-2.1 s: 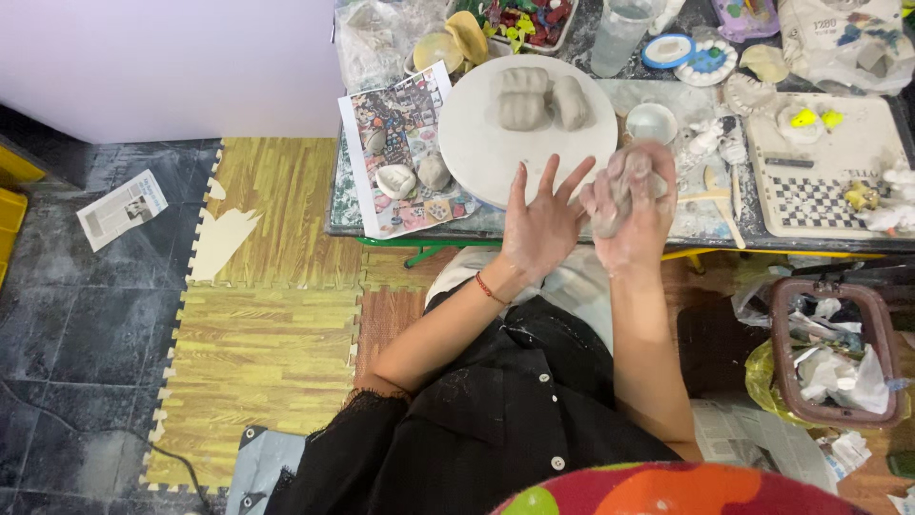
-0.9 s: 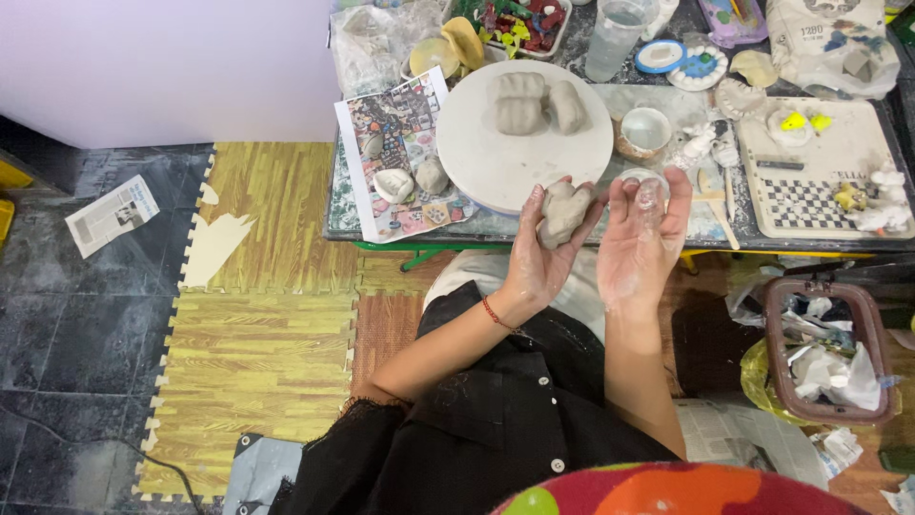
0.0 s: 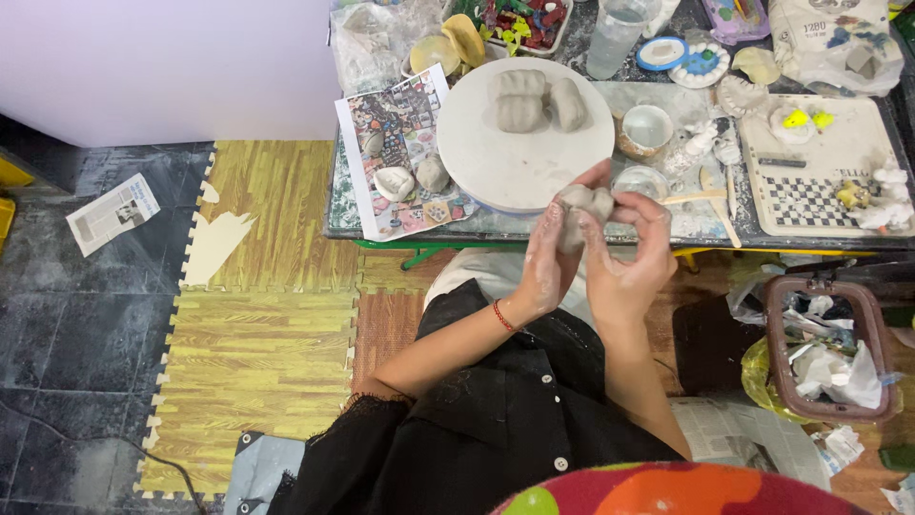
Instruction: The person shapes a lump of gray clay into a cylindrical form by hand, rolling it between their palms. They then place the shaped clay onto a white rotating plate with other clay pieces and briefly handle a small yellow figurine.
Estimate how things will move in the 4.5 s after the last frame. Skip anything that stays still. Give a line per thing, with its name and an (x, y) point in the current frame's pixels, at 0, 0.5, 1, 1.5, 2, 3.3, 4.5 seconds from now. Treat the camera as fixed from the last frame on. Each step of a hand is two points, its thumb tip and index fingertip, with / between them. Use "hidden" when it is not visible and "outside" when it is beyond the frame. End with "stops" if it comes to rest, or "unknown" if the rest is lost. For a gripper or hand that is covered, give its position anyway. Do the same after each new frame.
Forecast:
gray clay lump shaped into a cylinder: (583, 212) (627, 219) (577, 224) (624, 220) (539, 202) (579, 247) (732, 305)
left hand: (552, 202)/(598, 167) (517, 195)/(524, 135) (573, 177)/(638, 135) (576, 184)/(607, 80) (487, 126)/(511, 45) (526, 155)/(593, 113) (539, 153)/(606, 126)
right hand: (579, 213)/(619, 190) (605, 199)/(608, 204) (594, 257)/(648, 178) (638, 214)/(692, 71) (497, 231)/(563, 117) (593, 247)/(579, 199) (669, 279)/(676, 244)

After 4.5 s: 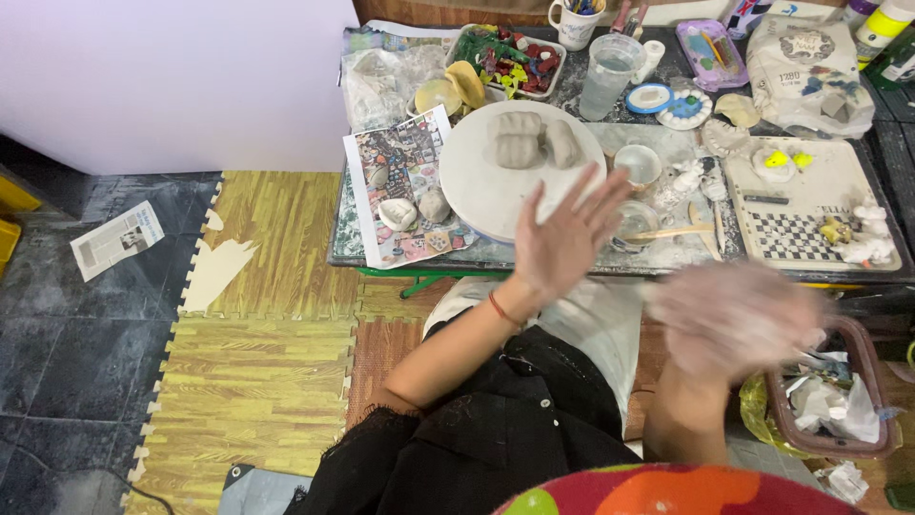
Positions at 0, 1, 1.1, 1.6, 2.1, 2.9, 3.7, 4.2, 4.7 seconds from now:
gray clay lump shaped into a cylinder: (722, 318) (660, 264) (654, 261) hidden hidden (684, 322) (638, 305) (658, 279) (648, 290)
left hand: (544, 178)/(606, 156) (664, 295)/(664, 209) (647, 266)/(634, 175) (554, 171)/(601, 137) (522, 178)/(552, 129) (532, 178)/(591, 128) (622, 270)/(676, 222) (637, 263)/(669, 194) (614, 320)/(667, 215)
right hand: (664, 292)/(670, 261) (680, 266)/(717, 165) (663, 261)/(680, 164) (537, 271)/(550, 193) (523, 270)/(532, 220) (758, 407)/(708, 369) (666, 316)/(690, 219) (642, 306)/(645, 215) (684, 274)/(740, 152)

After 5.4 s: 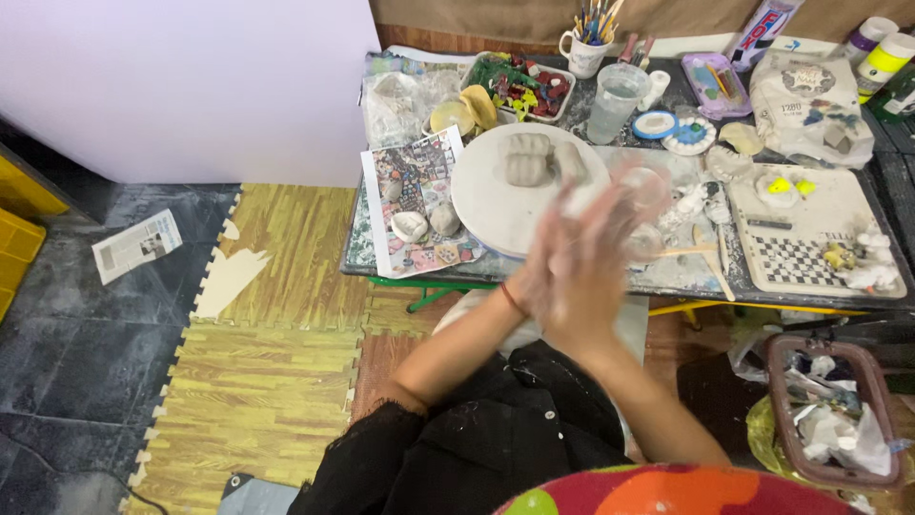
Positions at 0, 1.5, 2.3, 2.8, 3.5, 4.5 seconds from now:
gray clay lump shaped into a cylinder: hidden (577, 277) (588, 282) (555, 261) (609, 307) (592, 331)
left hand: (558, 184)/(631, 168) (538, 215)/(601, 198) (537, 269)/(538, 181) (528, 226)/(539, 218) (546, 223)/(591, 166) (545, 283)/(577, 201)
right hand: (538, 253)/(569, 197) (564, 285)/(630, 162) (616, 250)/(615, 170) (625, 260)/(618, 207) (586, 278)/(603, 288) (611, 373)/(620, 248)

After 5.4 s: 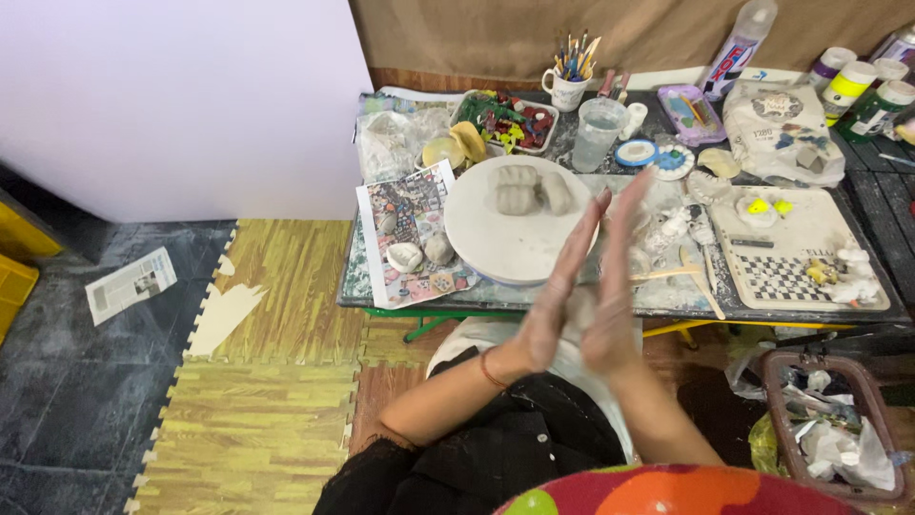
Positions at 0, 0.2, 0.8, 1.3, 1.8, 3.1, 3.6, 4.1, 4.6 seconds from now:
gray clay lump shaped into a cylinder: (580, 309) (550, 305) (628, 289) (637, 336) (588, 302) (546, 282) (544, 270) (544, 269) (599, 207)
left hand: (560, 269)/(590, 207) (548, 260)/(570, 180) (473, 263)/(482, 192) (510, 243)/(554, 189) (554, 261)/(608, 228) (514, 234)/(546, 186) (520, 235)/(537, 251) (522, 227)/(547, 238) (565, 226)/(545, 154)
right hand: (563, 298)/(624, 206) (556, 328)/(610, 215) (643, 275)/(628, 285) (678, 327)/(616, 315) (658, 329)/(672, 217) (569, 231)/(600, 163) (643, 232)/(623, 185) (530, 297)/(562, 240) (589, 215)/(600, 192)

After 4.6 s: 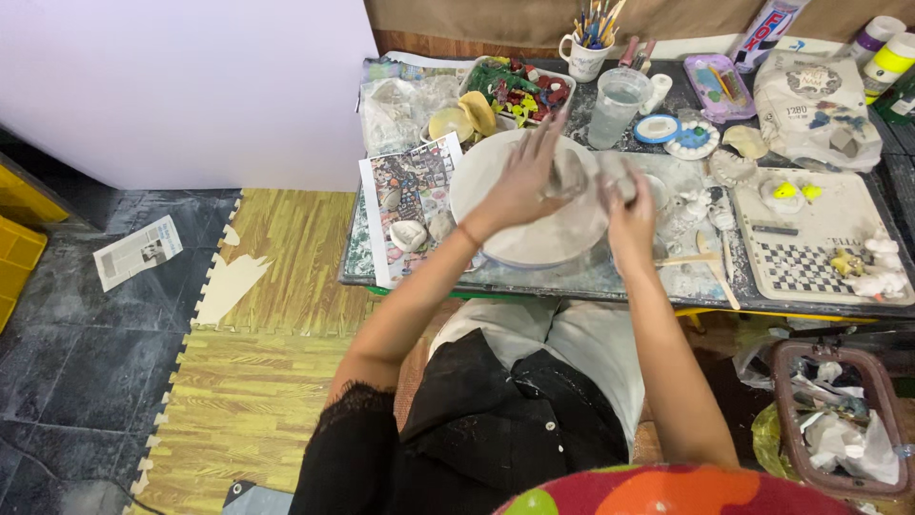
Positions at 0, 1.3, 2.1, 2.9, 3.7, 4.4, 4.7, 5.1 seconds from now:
gray clay lump shaped into a cylinder: (618, 179) (586, 197) stops
round gray clay ball: (442, 227) (442, 227) (442, 227) hidden (486, 212) (546, 209) (550, 209) (595, 179)
left hand: (580, 200)/(562, 120) (543, 162)/(546, 147) (568, 227)/(559, 176) (460, 275)/(443, 224) (488, 242)/(477, 217) (515, 189)/(535, 158) (532, 190)/(540, 137) (559, 195)/(572, 131)
right hand: (606, 188)/(619, 162) (620, 184)/(626, 168) (592, 196)/(599, 185) (504, 220)/(499, 209) (471, 200)/(485, 190) (560, 186)/(559, 171) (594, 185)/(575, 140) (598, 193)/(619, 148)

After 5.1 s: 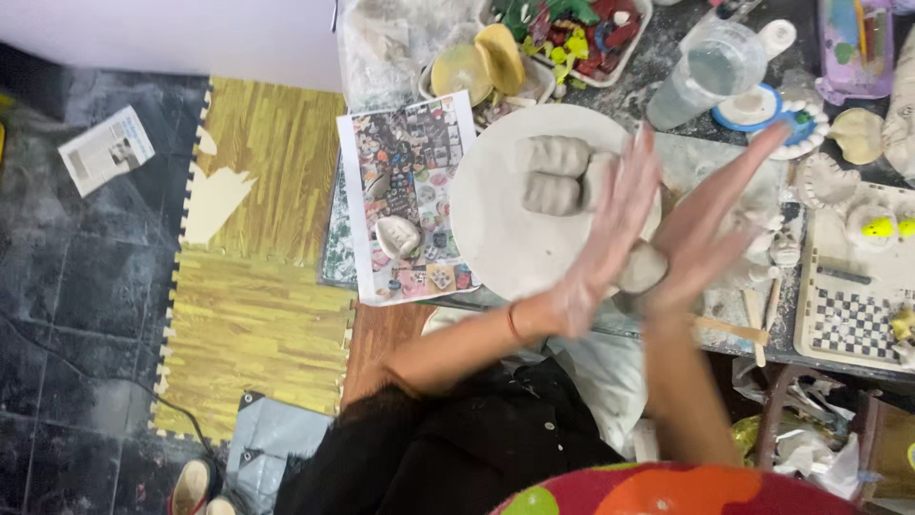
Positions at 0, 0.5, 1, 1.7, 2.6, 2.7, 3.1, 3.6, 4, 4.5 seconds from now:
round gray clay ball: (640, 267) (600, 285) (642, 283) (690, 281) (648, 283) (636, 282) (620, 277) (581, 258) (536, 246) (519, 222)
left hand: (575, 293)/(627, 156) (560, 224)/(621, 125) (569, 198)/(633, 143) (649, 221)/(698, 189) (612, 215)/(636, 115) (581, 219)/(614, 113) (611, 247)/(649, 194) (533, 227)/(588, 144) (497, 189)/(531, 88) (466, 182)/(520, 93)
right hand: (641, 269)/(701, 169) (619, 272)/(678, 171) (692, 292)/(680, 292) (813, 280)/(727, 194) (684, 287)/(685, 260) (662, 272)/(666, 252) (594, 267)/(609, 256) (593, 285)/(609, 213) (602, 254)/(644, 144) (551, 248)/(600, 142)

